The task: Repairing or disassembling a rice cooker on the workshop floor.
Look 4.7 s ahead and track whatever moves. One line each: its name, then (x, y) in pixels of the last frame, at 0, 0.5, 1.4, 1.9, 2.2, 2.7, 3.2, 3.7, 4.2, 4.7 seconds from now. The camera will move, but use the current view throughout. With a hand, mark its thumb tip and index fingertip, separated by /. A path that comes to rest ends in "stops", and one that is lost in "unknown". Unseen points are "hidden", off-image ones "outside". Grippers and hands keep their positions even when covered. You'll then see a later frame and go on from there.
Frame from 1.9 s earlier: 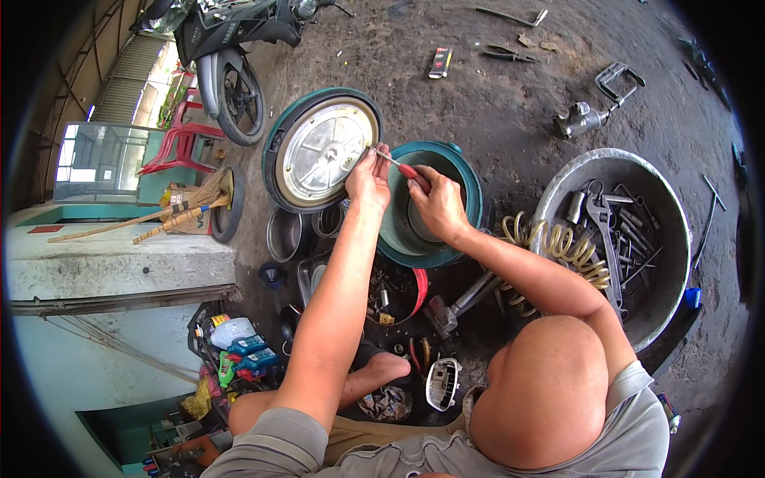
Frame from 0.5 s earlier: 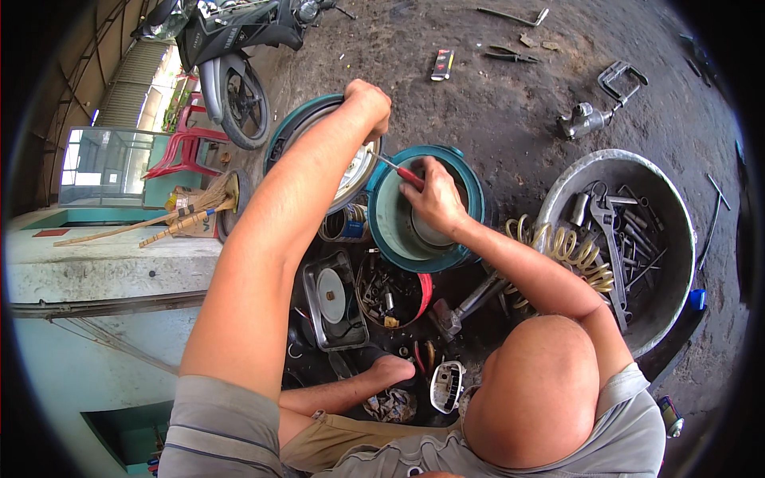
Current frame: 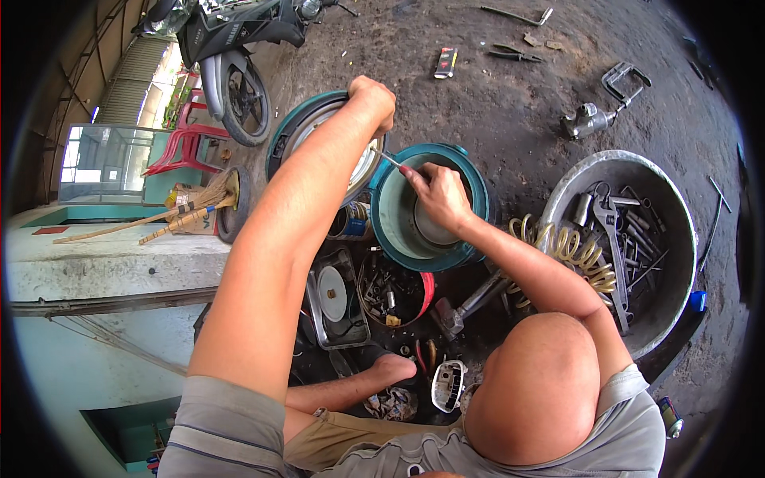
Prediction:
red-handled screwdriver: (404, 170) (403, 169) (403, 168) (402, 169) (405, 167) (405, 167) (404, 167) (405, 166) (413, 166) (476, 165)
left hand: (366, 137)/(373, 117) (365, 136)/(373, 117) (365, 137)/(373, 119) (366, 137)/(374, 119) (365, 136)/(373, 119) (367, 136)/(374, 120) (365, 136)/(373, 120) (367, 137)/(373, 120) (384, 107)/(375, 74) (481, 276)/(466, 231)
right hand: (410, 189)/(419, 179) (410, 177)/(416, 166) (408, 170)/(409, 166) (404, 176)/(406, 166) (405, 170)/(408, 167) (407, 168)/(407, 172) (407, 166)/(406, 172) (407, 163)/(406, 169) (418, 170)/(415, 176) (472, 189)/(478, 165)

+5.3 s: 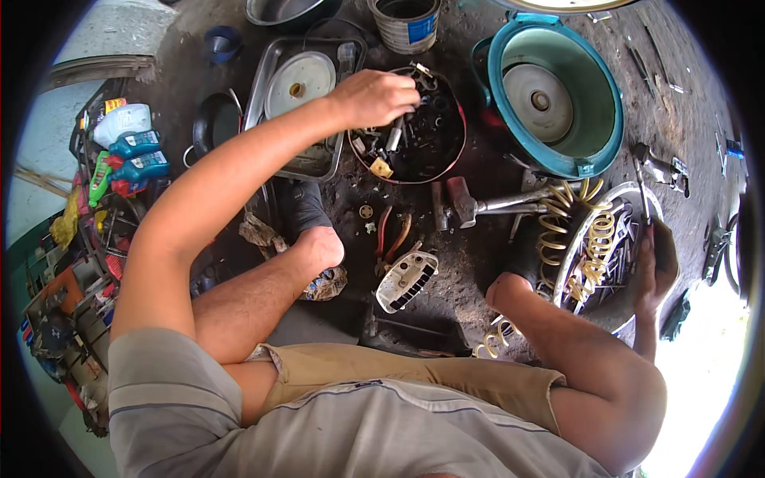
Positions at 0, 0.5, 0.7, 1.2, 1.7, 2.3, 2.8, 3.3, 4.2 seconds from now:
red-handled screwdriver: (647, 217) (549, 205) (544, 204) (532, 200) (522, 200) (527, 207) (526, 212) stops
left hand: (410, 114)/(412, 107) (413, 144)/(406, 145) (412, 147)/(406, 148) (428, 137)/(427, 134) (421, 145)/(429, 116) (414, 111)/(419, 96) (398, 168)/(415, 150) (376, 160)/(384, 147) (403, 141)/(413, 135)
right hand: (645, 238)/(649, 219) (550, 218)/(551, 202) (547, 219)/(546, 206) (536, 214)/(535, 200) (526, 213)/(523, 203) (529, 221)/(529, 210) (529, 225)/(528, 214) stops

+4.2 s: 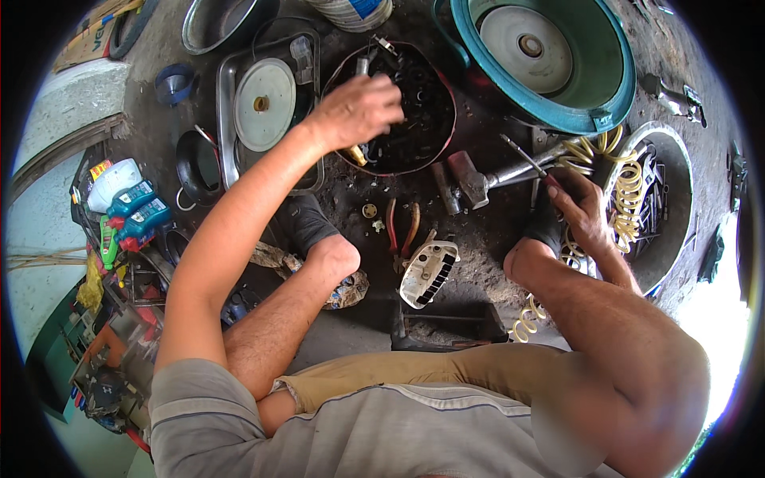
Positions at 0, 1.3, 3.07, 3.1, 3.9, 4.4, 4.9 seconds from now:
small yellow plastic piece: (356, 154) hidden hidden hidden (365, 114) (360, 108) (360, 108)
left hand: (386, 126)/(395, 117) (366, 154)/(377, 143) (398, 140)/(395, 135) (405, 137)/(400, 129) (351, 141)/(367, 125) (356, 142)/(369, 132) (359, 132)/(389, 115)

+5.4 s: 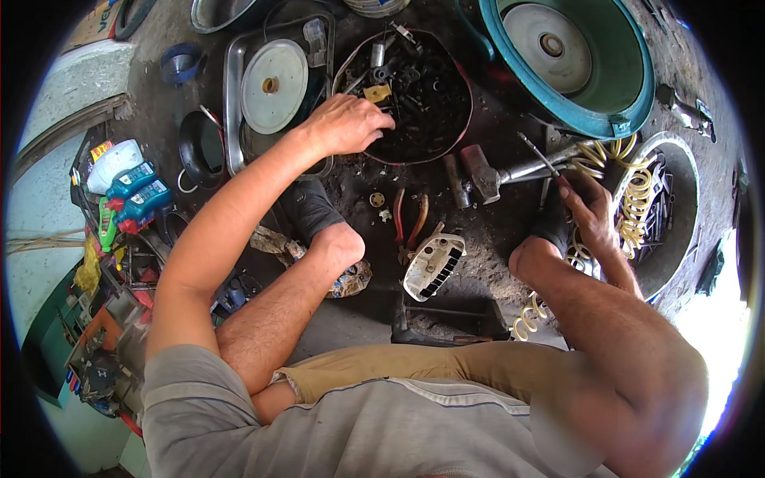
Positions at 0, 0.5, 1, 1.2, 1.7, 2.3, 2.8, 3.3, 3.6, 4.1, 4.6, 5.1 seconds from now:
red-handled screwdriver: (557, 176) (556, 175) (555, 176) (555, 176) (551, 173) (550, 173) (550, 174) (540, 171) (544, 172) (548, 174) stops
left hand: (375, 133)/(386, 128) (383, 131)/(394, 119) (435, 190)/(432, 139) (437, 153)/(413, 125) (454, 182)/(457, 125) (400, 162)/(412, 145) (390, 127)/(410, 103) (405, 112)/(401, 96) (418, 68)/(409, 58) (390, 133)/(396, 111) (373, 135)/(377, 136) (354, 138)/(351, 131)
right hand: (562, 191)/(559, 181) (561, 190)/(558, 179) (561, 191)/(558, 181) (561, 191)/(557, 181) (557, 189)/(554, 177) (554, 188)/(552, 176) (555, 191)/(553, 179) (546, 187)/(543, 174) (548, 187)/(547, 174) (552, 188)/(551, 179) (549, 192)/(548, 182) (553, 195)/(550, 181)

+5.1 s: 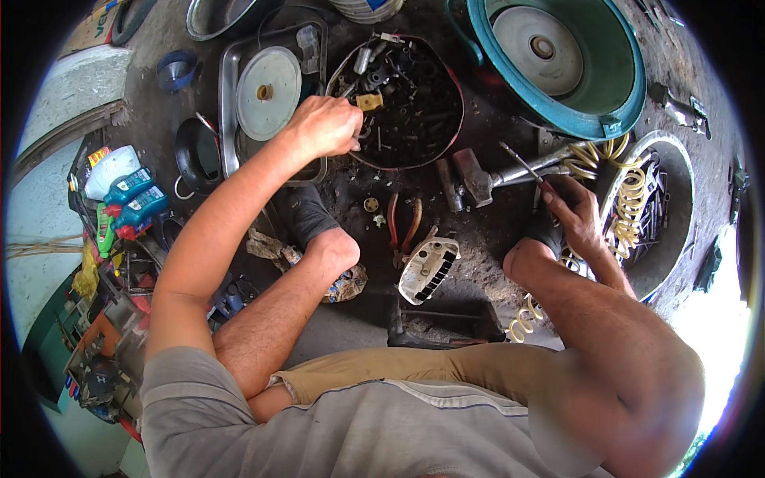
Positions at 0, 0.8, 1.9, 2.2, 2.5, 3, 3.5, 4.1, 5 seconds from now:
red-handled screwdriver: (541, 182) (539, 179) (494, 159) (496, 160) (497, 160) (501, 163) (504, 165) stops
left hand: (348, 144)/(345, 137) (344, 126)/(359, 128) (354, 133)/(359, 126) (352, 128)/(353, 119) (351, 116)/(351, 106) (356, 89)/(364, 76) (371, 102)/(375, 103) (359, 81)/(370, 76) (374, 157)/(379, 151)
right hand: (546, 197)/(544, 183) (544, 196)/(542, 183) (507, 178)/(497, 151) (511, 178)/(499, 153) (511, 179)/(501, 152) (515, 180)/(505, 154) (518, 183)/(510, 156) stops

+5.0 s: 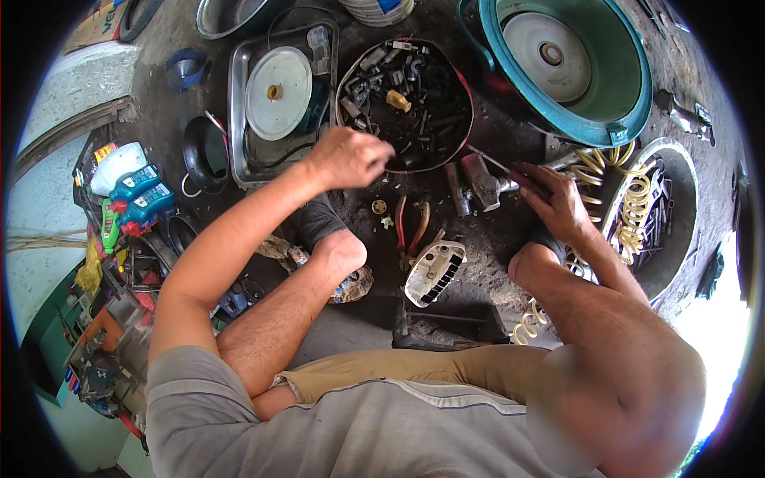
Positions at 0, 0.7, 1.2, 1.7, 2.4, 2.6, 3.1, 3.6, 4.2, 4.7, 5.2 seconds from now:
red-handled screwdriver: (512, 173) (512, 173) (513, 173) (509, 173) (510, 173) (509, 173) (523, 168) (554, 146) (585, 163) (591, 194) (566, 192)
small yellow plastic piece: (398, 100) (397, 108) (385, 145) hidden hidden hidden hidden hidden hidden hidden (378, 148)
small dark screw: hidden hidden hidden hidden hidden (410, 106) (419, 100) (465, 81) (532, 82) (539, 117) hidden
left hand: (383, 159)/(387, 153) (378, 106)/(389, 98) (377, 147)/(379, 135) (420, 164)/(415, 138) (412, 105)/(408, 98) (414, 106)/(410, 98) (404, 98)/(408, 93) (440, 77)/(450, 66) (518, 83)/(525, 48) (534, 122)/(535, 105) (532, 181)/(528, 173)
right hand: (525, 192)/(518, 165) (526, 192)/(519, 165) (526, 192)/(520, 165) (523, 192)/(516, 164) (524, 192)/(517, 167) (524, 193)/(518, 165) (537, 190)/(529, 161) (571, 180)/(556, 141) (591, 197)/(587, 155) (580, 201)/(593, 149) (560, 196)/(556, 155)

